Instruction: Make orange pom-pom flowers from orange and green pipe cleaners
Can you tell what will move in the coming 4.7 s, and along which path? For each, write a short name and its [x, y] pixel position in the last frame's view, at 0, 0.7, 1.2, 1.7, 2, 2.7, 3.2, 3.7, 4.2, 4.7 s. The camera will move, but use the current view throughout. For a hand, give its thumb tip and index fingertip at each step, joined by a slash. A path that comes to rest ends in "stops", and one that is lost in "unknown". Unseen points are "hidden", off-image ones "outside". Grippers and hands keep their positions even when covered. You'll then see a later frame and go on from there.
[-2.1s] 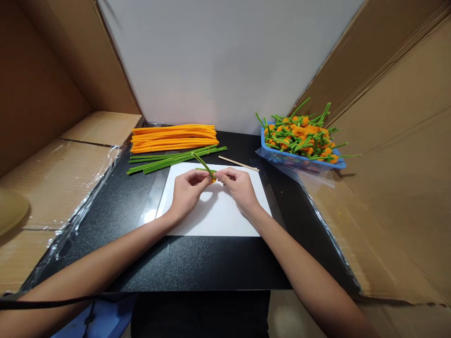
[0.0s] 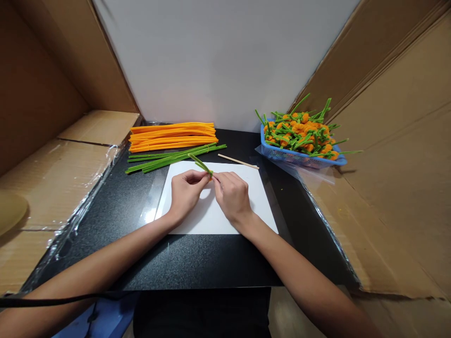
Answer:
left hand: [213, 176]/[210, 175] [211, 175]/[209, 174] [211, 175]/[210, 174] [210, 173]/[202, 169] [210, 174]/[207, 171] [210, 175]/[207, 172] [210, 173]/[212, 168] [207, 170]/[207, 171] stops
right hand: [215, 178]/[209, 179] [214, 176]/[211, 176] [214, 177]/[209, 176] [213, 177]/[211, 180] [213, 177]/[210, 181] [214, 175]/[210, 178] [216, 175]/[210, 176] [212, 176]/[207, 177] [210, 174]/[205, 175] [207, 172]/[209, 173]

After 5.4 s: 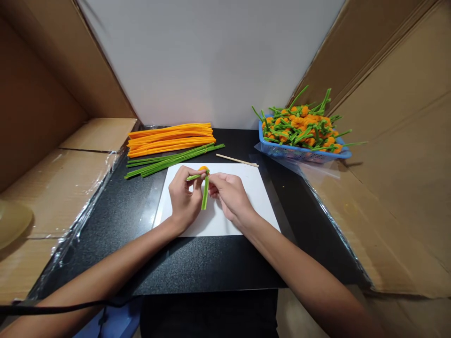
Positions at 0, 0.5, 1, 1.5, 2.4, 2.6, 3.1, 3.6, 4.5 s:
orange pipe-cleaner flower with green stem: [205, 176] [200, 172] [210, 169] [212, 172] [210, 176] [210, 176] [215, 170] [214, 170] [216, 183]
left hand: [207, 175]/[205, 176] [203, 172]/[199, 173] [210, 174]/[209, 168] [212, 175]/[213, 170] [207, 178]/[209, 176] [208, 178]/[210, 177] [207, 175]/[209, 170] [208, 175]/[209, 175] [213, 195]/[220, 193]
right hand: [206, 177]/[207, 184] [206, 172]/[206, 172] [211, 173]/[205, 165] [208, 170]/[209, 161] [203, 183]/[211, 173] [203, 182]/[210, 174] [215, 163]/[209, 174] [208, 171]/[210, 169] [215, 188]/[213, 181]

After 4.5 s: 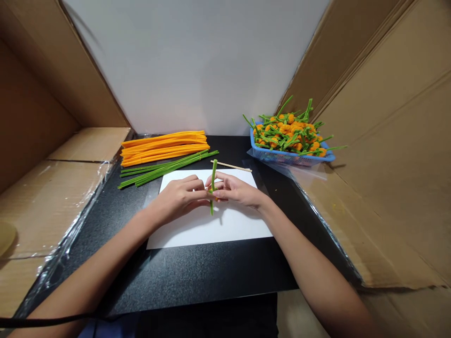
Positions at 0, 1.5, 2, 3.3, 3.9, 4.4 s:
orange pipe-cleaner flower with green stem: [212, 190] [212, 180] [212, 179] [204, 187] [206, 183] [207, 188]
left hand: [209, 202]/[216, 199] [209, 185]/[207, 180] [205, 186]/[208, 184] [205, 181]/[196, 181] [206, 182]/[202, 179] [207, 183]/[204, 181]
right hand: [211, 195]/[209, 188] [211, 182]/[210, 181] [212, 182]/[210, 182] [205, 184]/[201, 185] [207, 184]/[202, 181] [208, 183]/[206, 182]

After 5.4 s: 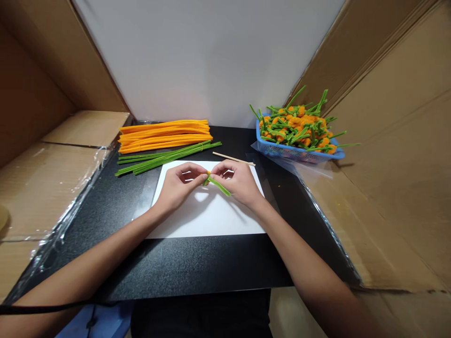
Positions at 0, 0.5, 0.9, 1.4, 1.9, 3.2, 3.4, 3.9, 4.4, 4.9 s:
orange pipe-cleaner flower with green stem: [211, 179] [210, 177] [211, 178] [208, 171] [206, 170] [205, 169] [205, 172] [210, 173] [207, 182] [199, 174]
left hand: [210, 178]/[206, 174] [209, 175]/[205, 169] [210, 176]/[205, 171] [205, 169]/[202, 164] [204, 170]/[202, 165] [200, 171]/[202, 167] [201, 174]/[204, 169] [209, 173]/[210, 175] [206, 174]/[208, 171] [201, 162]/[199, 175]
right hand: [211, 175]/[211, 176] [210, 171]/[208, 172] [209, 170]/[211, 176] [203, 178]/[207, 173] [204, 173]/[206, 174] [213, 170]/[216, 162] [203, 176]/[207, 171] [206, 175]/[210, 177] [204, 180]/[201, 182] [222, 157]/[214, 158]

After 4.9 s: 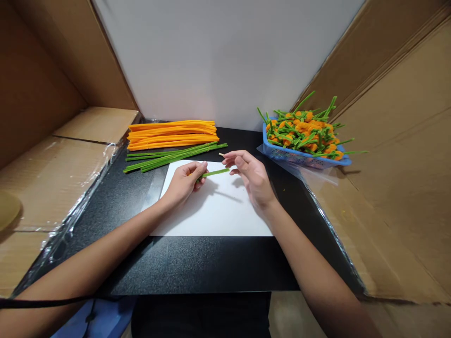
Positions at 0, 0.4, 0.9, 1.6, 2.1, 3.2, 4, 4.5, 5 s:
orange pipe-cleaner flower with green stem: [207, 174] [205, 176] [208, 177] [200, 181] [199, 181] [207, 165] [210, 181] [213, 182] [215, 180]
left hand: [210, 162]/[206, 175] [205, 159]/[206, 169] [210, 167]/[211, 164] [203, 156]/[196, 162] [203, 156]/[194, 161] [209, 169]/[207, 159] [217, 189]/[213, 185] [216, 194]/[211, 183] [219, 190]/[211, 179]
right hand: [233, 158]/[224, 158] [214, 181]/[214, 184] [218, 177]/[213, 169] [218, 184]/[205, 189] [219, 185]/[210, 190] [221, 173]/[217, 169] [217, 179]/[213, 182] [219, 178]/[216, 181] [216, 181]/[217, 187]

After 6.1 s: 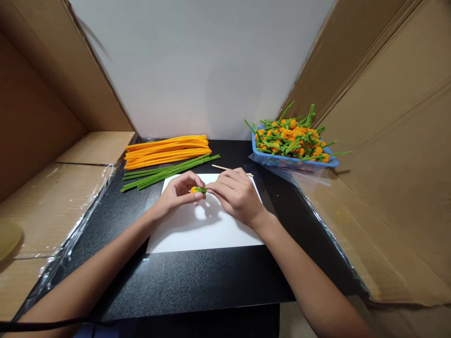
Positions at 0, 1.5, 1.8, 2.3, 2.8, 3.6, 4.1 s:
left hand: [203, 196]/[201, 188] [205, 192]/[207, 183] [206, 195]/[207, 181] [205, 193]/[196, 181] [200, 187]/[192, 177] [205, 193]/[198, 182] [204, 190]/[205, 179]
right hand: [209, 189]/[207, 190] [209, 188]/[208, 190] [209, 191]/[208, 193] [204, 192]/[202, 195] [205, 192]/[202, 192] [202, 193]/[203, 201] [208, 188]/[206, 196]

